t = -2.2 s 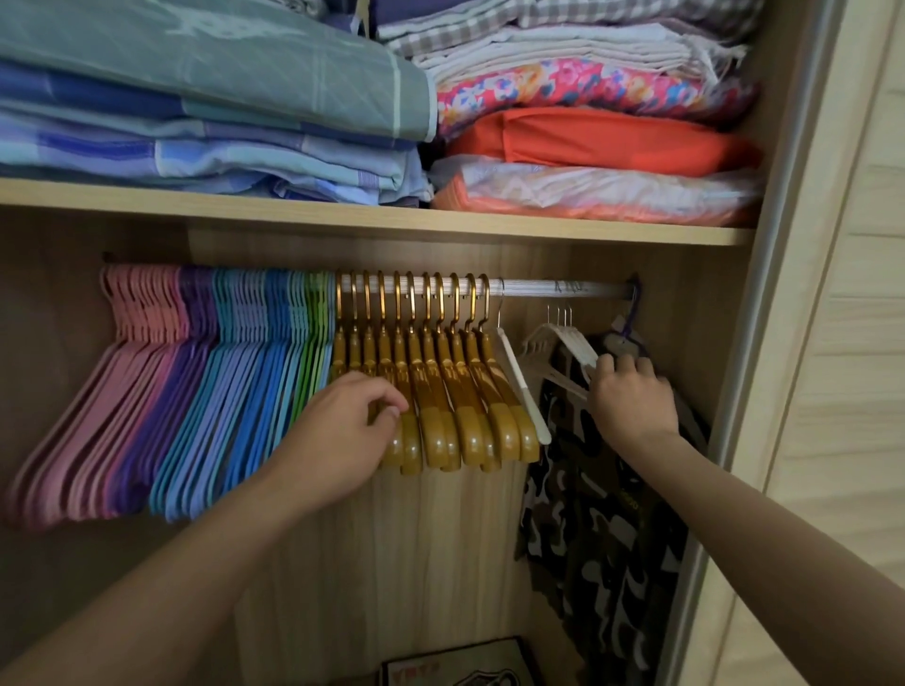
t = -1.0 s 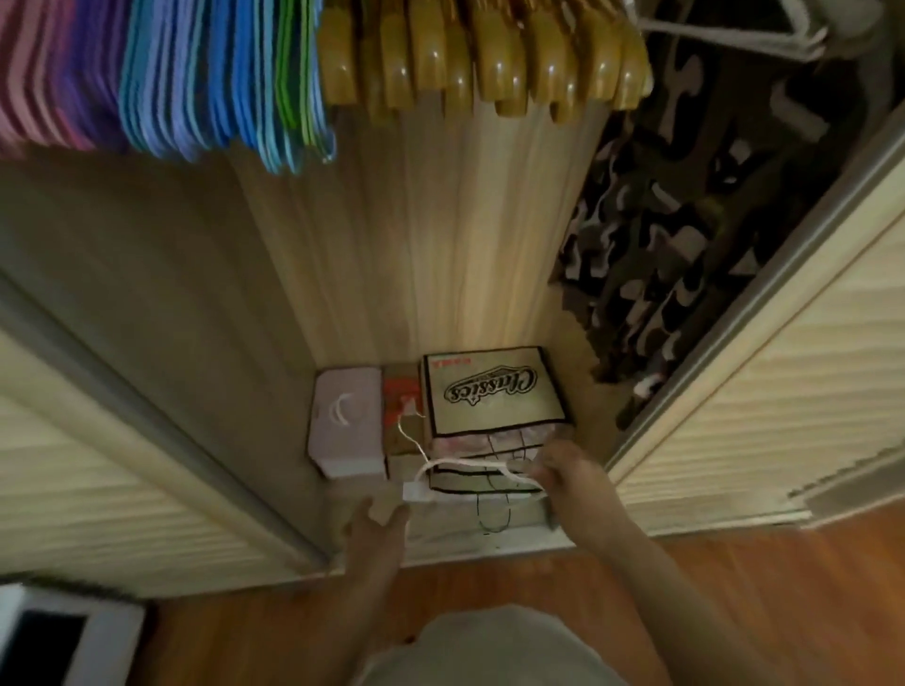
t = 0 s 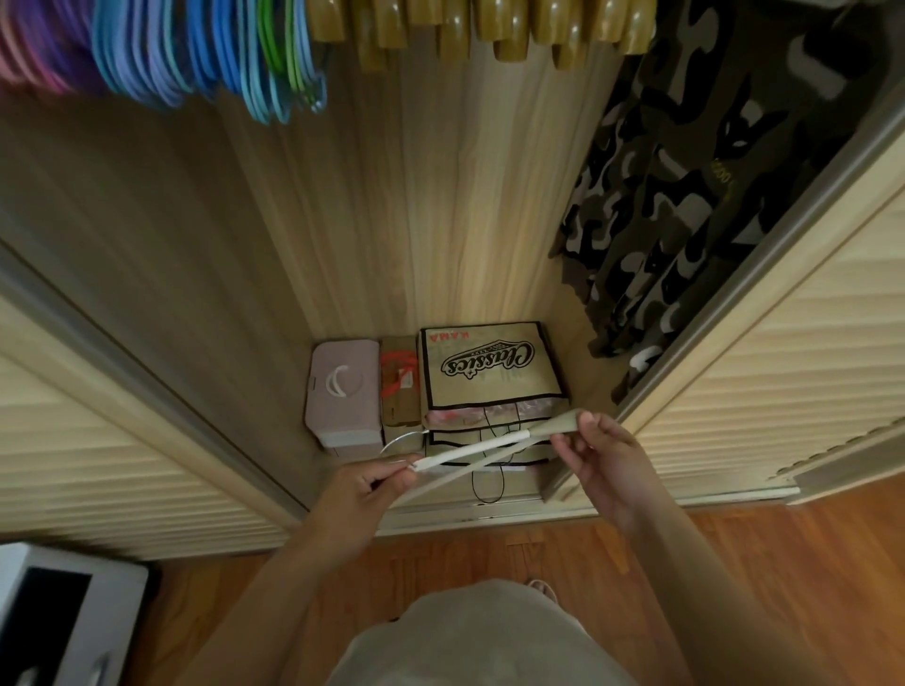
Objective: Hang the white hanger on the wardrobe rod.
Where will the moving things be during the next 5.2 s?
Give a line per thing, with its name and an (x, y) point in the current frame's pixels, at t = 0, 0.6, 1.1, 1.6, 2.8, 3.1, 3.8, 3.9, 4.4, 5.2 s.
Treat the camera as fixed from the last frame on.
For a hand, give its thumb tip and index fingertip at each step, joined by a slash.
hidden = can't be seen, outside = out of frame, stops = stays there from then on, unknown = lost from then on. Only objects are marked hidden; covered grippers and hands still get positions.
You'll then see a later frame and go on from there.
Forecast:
white hanger with metal hook: (460, 463) (367, 425) (374, 430) (379, 435) outside outside outside stops
left hand: (411, 472)/(423, 456) (324, 398)/(332, 388) (339, 408)/(345, 402) (344, 420)/(351, 405) outside outside outside outside outside outside
right hand: (580, 418)/(579, 434) (503, 470)/(487, 472) (503, 452)/(495, 484) (506, 453)/(497, 479) outside outside outside (792, 4)/outside (839, 6)/outside outside

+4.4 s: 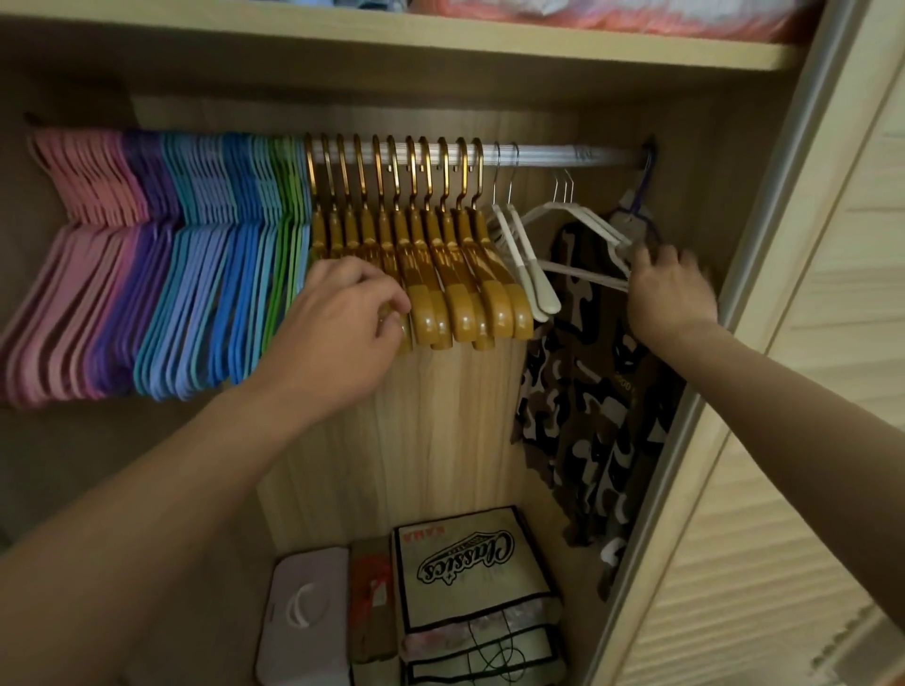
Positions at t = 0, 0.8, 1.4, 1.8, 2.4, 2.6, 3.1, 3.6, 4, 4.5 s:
white hanger with metal hook: (577, 243) (572, 243) (476, 644) outside outside (351, 666) outside outside outside outside
left hand: (395, 306)/(410, 293) (398, 326)/(414, 317) outside outside outside (313, 658)/(332, 667) outside/(335, 683) outside (356, 653)/(355, 666) (361, 640)/(339, 592)
right hand: (647, 300)/(646, 249) (603, 238)/(602, 240) (568, 600)/(561, 617) (550, 643)/(554, 685) (554, 631)/(538, 652) (551, 647)/(536, 658) outside outside outside outside

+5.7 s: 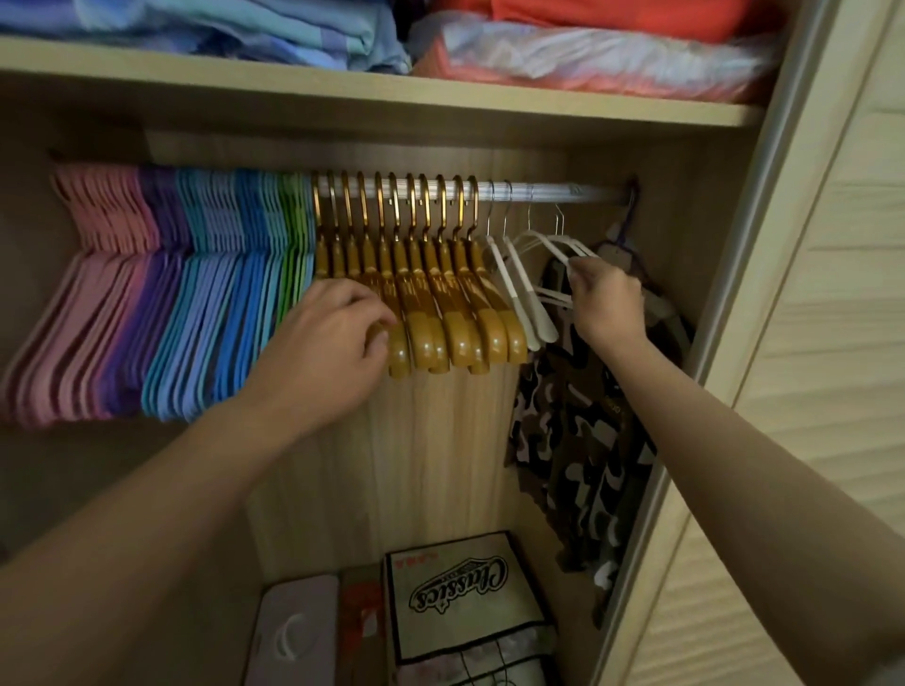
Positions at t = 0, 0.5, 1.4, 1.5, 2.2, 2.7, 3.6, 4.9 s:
white hanger with metal hook: (549, 262) (540, 285) stops
white hanger with metal hook: hidden (583, 272) (569, 270) (566, 268) (548, 436) outside outside outside
left hand: (385, 328)/(397, 307) (363, 345)/(377, 329) (372, 335)/(388, 325) (370, 336)/(386, 324) (367, 439)/(388, 437) outside outside outside/(334, 678)
right hand: (580, 272)/(569, 270) (601, 310)/(594, 307) (621, 288)/(630, 286) (618, 273)/(627, 270) (602, 373)/(610, 390) (523, 677)/outside (555, 663)/(545, 660) outside

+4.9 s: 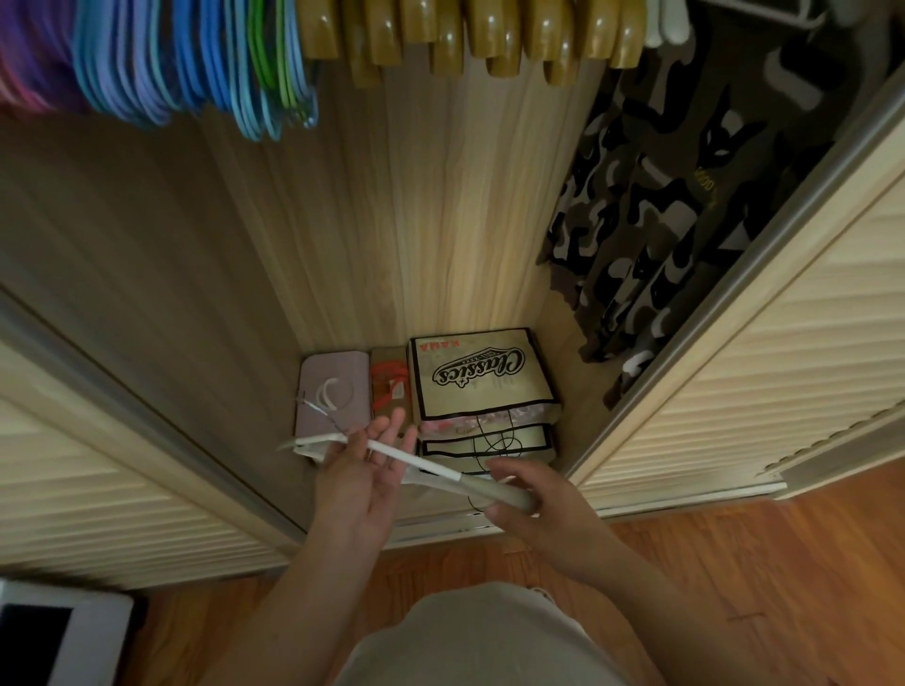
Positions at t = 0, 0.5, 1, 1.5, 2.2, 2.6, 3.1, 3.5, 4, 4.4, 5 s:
white hanger with metal hook: (403, 463) (531, 369) (501, 386) (568, 339) outside outside outside stops
white hanger with metal hook: outside outside outside outside outside outside outside outside (676, 81) (499, 417) (457, 515)
left hand: (363, 432)/(372, 420) (482, 315)/(438, 267) (475, 299)/(452, 268) (480, 267)/(472, 220) outside outside outside outside (453, 22)/(488, 22) (402, 466)/(413, 470) (420, 491)/(433, 502)
right hand: (489, 503)/(487, 467) (598, 403)/(590, 378) (575, 413)/(563, 386) (634, 376)/(626, 351) outside outside outside outside outside (586, 405)/(584, 394) (570, 464)/(559, 462)

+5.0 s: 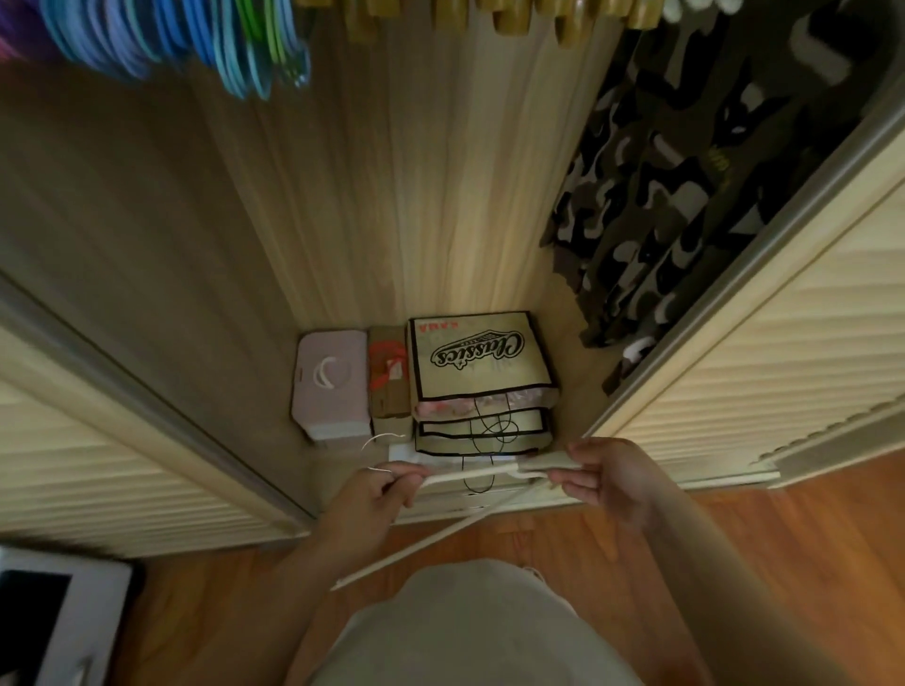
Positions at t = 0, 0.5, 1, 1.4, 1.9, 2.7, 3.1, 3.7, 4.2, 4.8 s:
white hanger with metal hook: (450, 498) (458, 478) (368, 446) (378, 450) (389, 451) (430, 438) (452, 423) (658, 275) outside outside
left hand: (412, 472)/(425, 484) (410, 470)/(432, 470) (326, 432)/(338, 424) (337, 434)/(352, 427) (348, 435)/(362, 425) (390, 371)/(312, 355) (394, 360)/(381, 329) (446, 134)/(479, 69) outside outside
right hand: (565, 450)/(554, 448) (560, 448)/(554, 444) (546, 456)/(535, 456) (506, 464)/(496, 471) (514, 458)/(509, 486) (502, 464)/(489, 439) (524, 457)/(514, 427) (720, 318)/(715, 300) outside outside

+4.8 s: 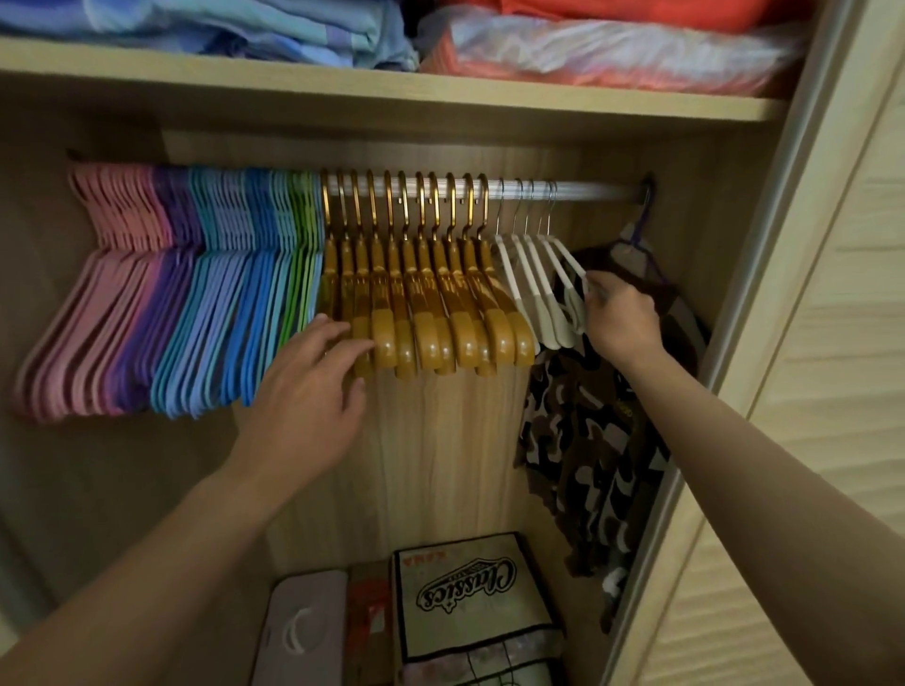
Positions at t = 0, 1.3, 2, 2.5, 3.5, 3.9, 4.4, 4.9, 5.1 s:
white hanger with metal hook: (532, 286) (557, 275) (599, 270) stops
white hanger with metal hook: (546, 286) (566, 272) (609, 271) stops
white hanger with metal hook: (561, 279) (574, 269) (618, 271) stops
white hanger with metal hook: (571, 269) (589, 267) (630, 276) (630, 276) (625, 281) (630, 272) stops
white hanger with metal hook: (513, 286) (513, 286) (510, 275) (560, 270) (584, 273) stops
bunch of golden-brown hangers: (437, 297) (437, 297) (437, 297) (437, 297) (437, 297) (431, 297) (448, 297) (495, 296) (498, 296)
left hand: (360, 378)/(370, 337) (363, 388)/(367, 324) (376, 384)/(383, 320) (371, 390)/(376, 330) (385, 388)/(391, 328) (388, 389)/(394, 309) (398, 367)/(405, 297) (446, 353)/(462, 291) (436, 356)/(450, 286)
right hand: (595, 286)/(588, 273) (604, 351)/(581, 287) (534, 357)/(518, 290) (577, 348)/(563, 309) (632, 326)/(621, 335) (495, 319)/(519, 318) (531, 319)/(552, 312) (561, 321)/(587, 313) (575, 321)/(625, 301)

